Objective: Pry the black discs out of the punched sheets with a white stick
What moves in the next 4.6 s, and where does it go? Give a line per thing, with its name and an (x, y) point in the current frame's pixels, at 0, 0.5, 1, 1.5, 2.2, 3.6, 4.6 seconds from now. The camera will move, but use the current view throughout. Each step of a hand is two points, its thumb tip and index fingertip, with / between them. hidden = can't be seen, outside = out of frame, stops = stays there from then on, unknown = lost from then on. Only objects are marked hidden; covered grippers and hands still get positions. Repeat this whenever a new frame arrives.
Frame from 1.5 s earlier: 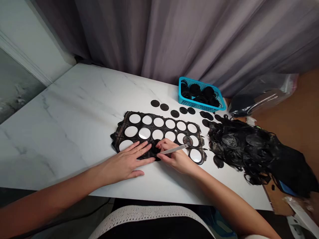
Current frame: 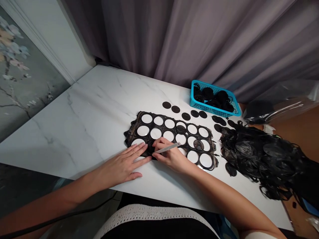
white stick: (167, 148) (170, 152) (290, 163) (218, 135) (294, 171) (223, 129) (229, 122)
thin black disc: (151, 148) (157, 141) (258, 149) hidden hidden hidden hidden
translucent dark disc: (198, 145) (198, 145) (198, 145) (199, 139) hidden (224, 181) (224, 181)
left hand: (142, 173)/(152, 158) (141, 171)/(151, 158) (153, 154)/(160, 148) (184, 127)/(181, 131) (224, 140)/(227, 139) (197, 153)/(202, 142) (188, 149)/(192, 137)
right hand: (154, 154)/(157, 157) (163, 145)/(159, 146) (263, 147)/(263, 156) (205, 136)/(205, 139) (267, 150)/(265, 152) (210, 130)/(212, 133) (214, 121)/(216, 125)

